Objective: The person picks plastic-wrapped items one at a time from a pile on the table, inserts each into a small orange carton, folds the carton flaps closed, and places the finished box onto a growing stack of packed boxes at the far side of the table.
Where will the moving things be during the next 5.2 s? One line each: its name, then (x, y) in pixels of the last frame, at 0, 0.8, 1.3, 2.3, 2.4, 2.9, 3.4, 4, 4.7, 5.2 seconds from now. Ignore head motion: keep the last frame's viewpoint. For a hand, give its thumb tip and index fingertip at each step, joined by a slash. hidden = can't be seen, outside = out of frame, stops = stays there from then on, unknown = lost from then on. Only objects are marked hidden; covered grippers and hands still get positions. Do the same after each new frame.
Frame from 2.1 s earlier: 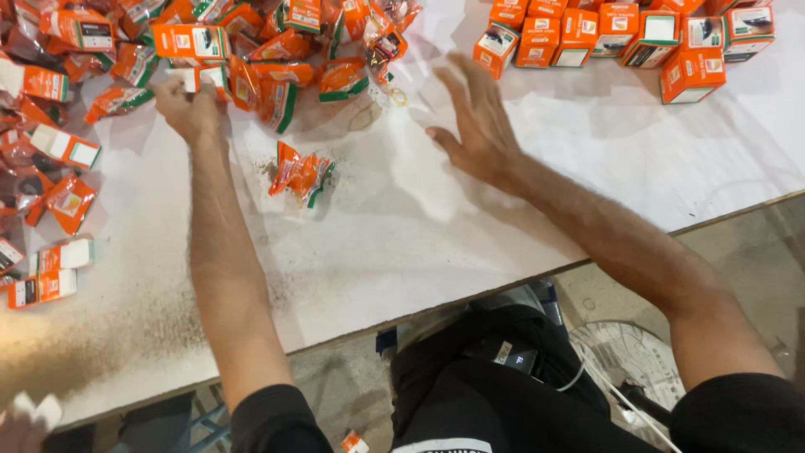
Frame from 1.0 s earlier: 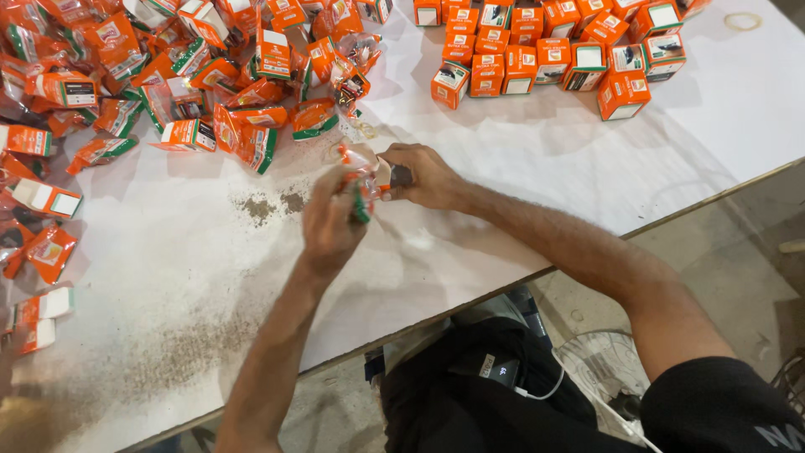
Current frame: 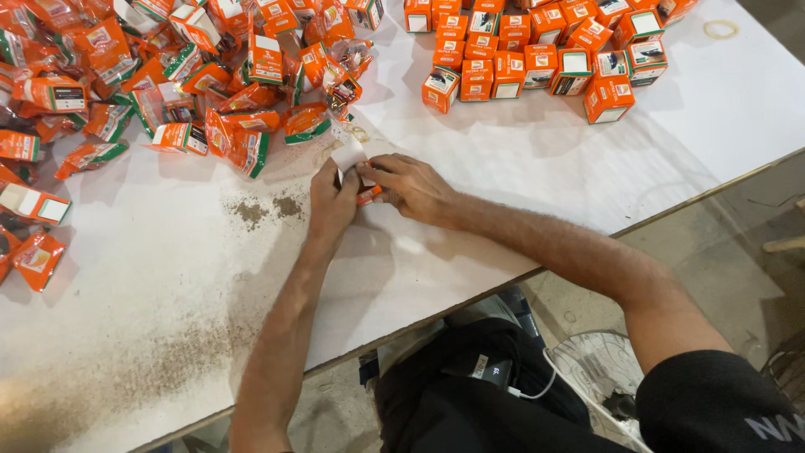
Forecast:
small orange carton: (264, 59) (264, 59) (264, 59) (368, 151) (371, 160) (364, 175) (369, 178) (357, 174) (369, 183) (366, 183)
orange plastic-wrapped item: (307, 123) (307, 123) (307, 123) (313, 124) (314, 127) (330, 180) (366, 184) (358, 182) hidden hidden
left hand: (349, 171)/(355, 157) (367, 183)/(364, 175) (368, 198)/(369, 183) (319, 146)/(318, 102) (321, 153)/(317, 116) (343, 186)/(328, 179) (363, 177)/(357, 166) (332, 173)/(349, 164) (369, 201)/(365, 181) (353, 207)/(363, 189)
right hand: (381, 199)/(360, 168) (374, 199)/(376, 160) (380, 200)/(370, 181) (377, 182)/(377, 125) (380, 183)/(373, 126) (372, 202)/(360, 167) (375, 208)/(364, 162) (376, 203)/(359, 173) (368, 203)/(375, 163) (372, 203)/(356, 159)

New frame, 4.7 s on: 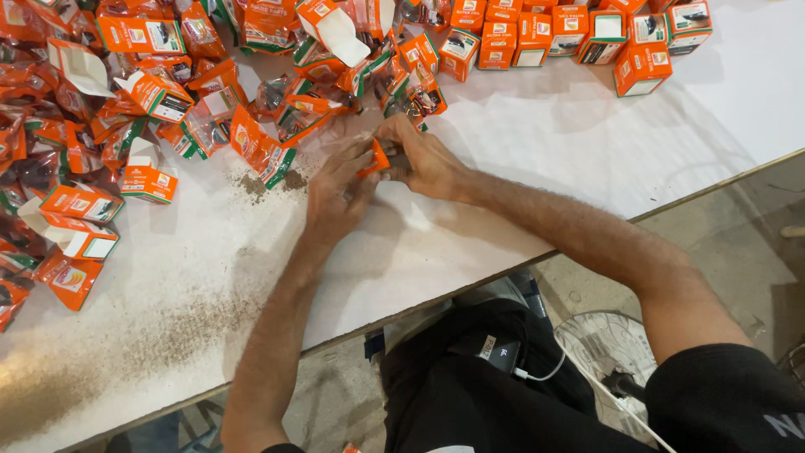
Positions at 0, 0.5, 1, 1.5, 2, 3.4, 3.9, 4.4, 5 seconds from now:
small orange carton: (331, 28) (331, 28) (334, 16) (481, 20) (407, 123) (381, 152) (379, 147) (380, 151) (387, 155)
orange plastic-wrapped item: (418, 87) (418, 87) (418, 87) (429, 95) (352, 107) (385, 156) (384, 151) hidden hidden
left hand: (378, 177)/(375, 155) (361, 182)/(371, 163) (316, 1)/outside (434, 110)/(422, 74) (358, 126)/(336, 113) (377, 141)/(378, 129) (383, 147)/(375, 132) (368, 145)/(373, 143) (383, 165)/(381, 150)
right hand: (376, 178)/(385, 136) (381, 178)/(365, 132) (436, 60)/outside (497, 31)/outside (419, 153)/(419, 111) (391, 184)/(386, 137) (394, 177)/(392, 124) (395, 177)/(380, 143) (389, 176)/(401, 140)

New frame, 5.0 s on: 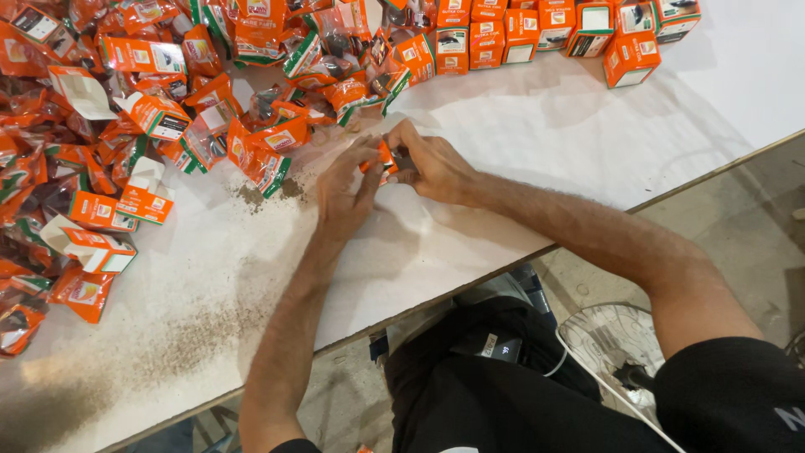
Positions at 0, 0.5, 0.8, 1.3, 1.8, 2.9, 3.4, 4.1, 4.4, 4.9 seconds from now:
small orange carton: (413, 59) (413, 59) (413, 59) (386, 105) (398, 153) (377, 152) (386, 155) (376, 161) hidden hidden
orange plastic-wrapped item: (357, 96) (357, 96) (345, 96) (364, 142) (359, 155) (377, 156) hidden hidden hidden hidden
small orange carton: (358, 18) (358, 18) (358, 18) (358, 18) (358, 18) (358, 18) (358, 18) (358, 18) (365, 15) (415, 104)
left hand: (379, 168)/(376, 153) (374, 162)/(377, 149) (402, 93)/(388, 53) (351, 175)/(356, 146) (367, 165)/(353, 168) (361, 158)/(365, 146) (376, 166)/(377, 144) (379, 174)/(376, 162) (384, 29)/(371, 12) (385, 71)/(391, 58)
right hand: (386, 178)/(396, 143) (399, 157)/(393, 148) (422, 70)/(410, 14) (393, 145)/(396, 81) (396, 182)/(395, 140) (402, 175)/(381, 140) (396, 175)/(392, 140) (391, 175)/(370, 140) (419, 84)/(439, 20) (427, 87)/(402, 90)

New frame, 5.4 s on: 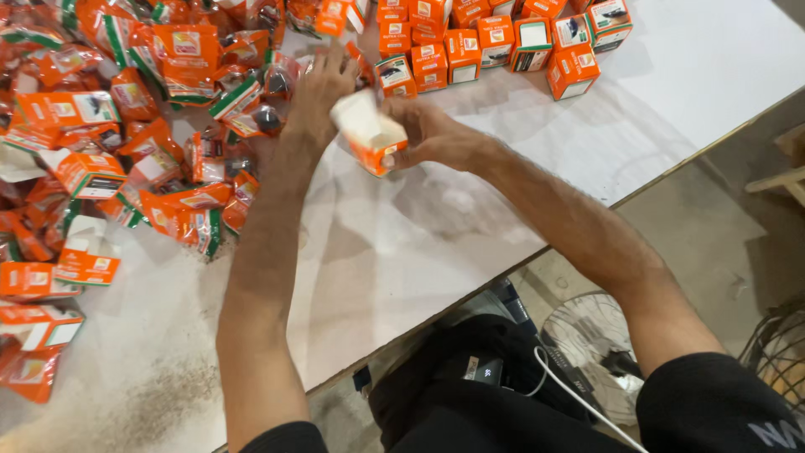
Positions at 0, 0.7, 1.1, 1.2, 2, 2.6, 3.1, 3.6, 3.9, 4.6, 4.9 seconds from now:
small orange carton: (372, 133) (351, 175) (350, 180) (347, 176) (358, 188) (357, 184) (365, 119) hidden hidden hidden hidden
orange plastic-wrapped item: (353, 63) (352, 180) (345, 180) (347, 178) hidden hidden hidden hidden hidden hidden hidden
small orange carton: (337, 16) (337, 16) (337, 16) (337, 16) (337, 16) (337, 16) (337, 16) (360, 11) (375, 99) (362, 158) (366, 179)
orange plastic-wrapped item: hidden (296, 85) (296, 85) (296, 85) (296, 85) (296, 85) (296, 85) (298, 81) (298, 79) (292, 158) (353, 176)
left hand: (353, 83)/(355, 61) (354, 194)/(348, 182) (336, 176)/(311, 160) (338, 171)/(327, 167) (342, 177)/(343, 163) (348, 196)/(345, 188) (342, 179)/(339, 162) (342, 26)/(345, 0) (293, 56)/(266, 38) (310, 163)/(296, 164) (356, 185)/(342, 186)
right hand: (389, 168)/(369, 130) (361, 214)/(352, 162) (362, 213)/(350, 155) (362, 210)/(352, 151) (364, 209)/(362, 176) (358, 209)/(363, 169) (361, 144)/(362, 90) (406, 90)/(418, 16) (374, 129)/(380, 88) (372, 193)/(370, 142) (366, 206)/(365, 167)

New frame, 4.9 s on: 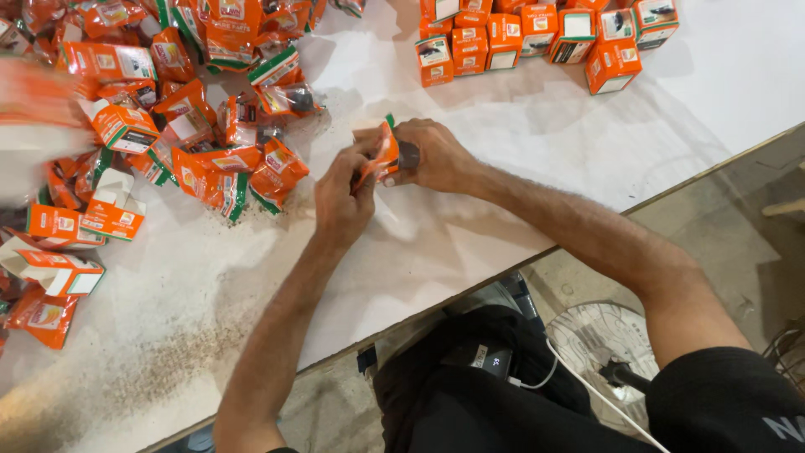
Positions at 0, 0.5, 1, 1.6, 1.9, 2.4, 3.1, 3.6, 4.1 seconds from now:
small orange carton: (394, 155) (389, 159) (377, 165) (379, 161) (382, 160) (382, 160) (425, 24) hidden hidden
small orange carton: hidden (393, 68) (393, 68) (393, 68) (393, 68) (393, 68) (393, 68) (391, 111) (381, 131)
orange plastic-wrapped item: (284, 101) (284, 101) (284, 101) (284, 101) (284, 101) (284, 101) (284, 101) (304, 103) (324, 106)
left hand: (379, 165)/(366, 164) (366, 140)/(351, 125) (371, 154)/(370, 145) (369, 160)/(371, 139) (377, 171)/(374, 154) (372, 175)/(369, 165) (352, 137)/(363, 88) (325, 83)/(324, 71) (342, 122)/(324, 92)
right hand: (386, 188)/(388, 149) (380, 193)/(382, 153) (385, 189)/(373, 142) (378, 187)/(395, 144) (384, 183)/(395, 141) (380, 189)/(393, 142) (415, 84)/(441, 13) (396, 144)/(394, 90) (389, 163)/(385, 123)

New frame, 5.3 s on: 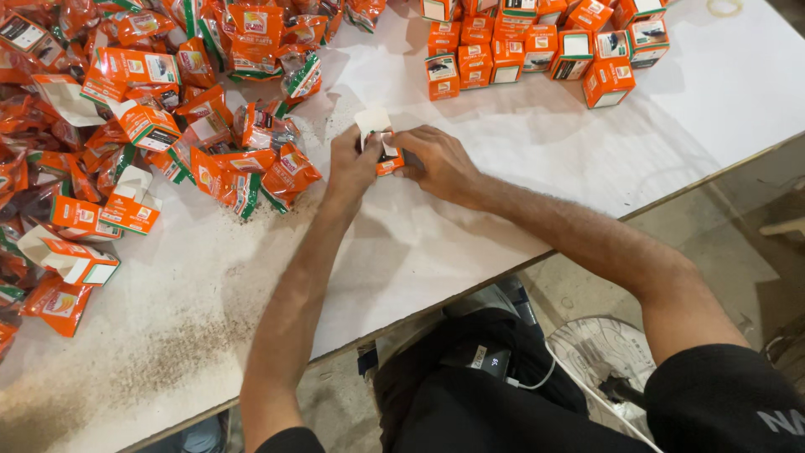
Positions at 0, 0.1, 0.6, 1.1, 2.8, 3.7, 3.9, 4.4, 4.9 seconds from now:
small orange carton: (381, 146) (381, 145) (392, 153) (397, 153) hidden hidden hidden hidden hidden
small orange carton: hidden hidden hidden hidden hidden (394, 105) (414, 77) (365, 154) (378, 150)
small orange carton: hidden hidden hidden hidden hidden (356, 108) (332, 64) stops
orange plastic-wrapped item: (288, 175) (288, 175) (288, 175) (288, 175) (288, 175) (288, 175) (288, 175) (341, 141) (346, 146)
left hand: (377, 132)/(383, 132) (362, 135)/(379, 145) (373, 144)/(381, 126) (386, 162)/(382, 159) unknown
right hand: (399, 176)/(389, 140) (398, 175)/(389, 140) (396, 174)/(396, 141) (390, 176)/(405, 134) (406, 124)/(399, 66) (406, 81)/(375, 95) (425, 66)/(405, 79) (386, 175)/(379, 132) (379, 184)/(374, 130)

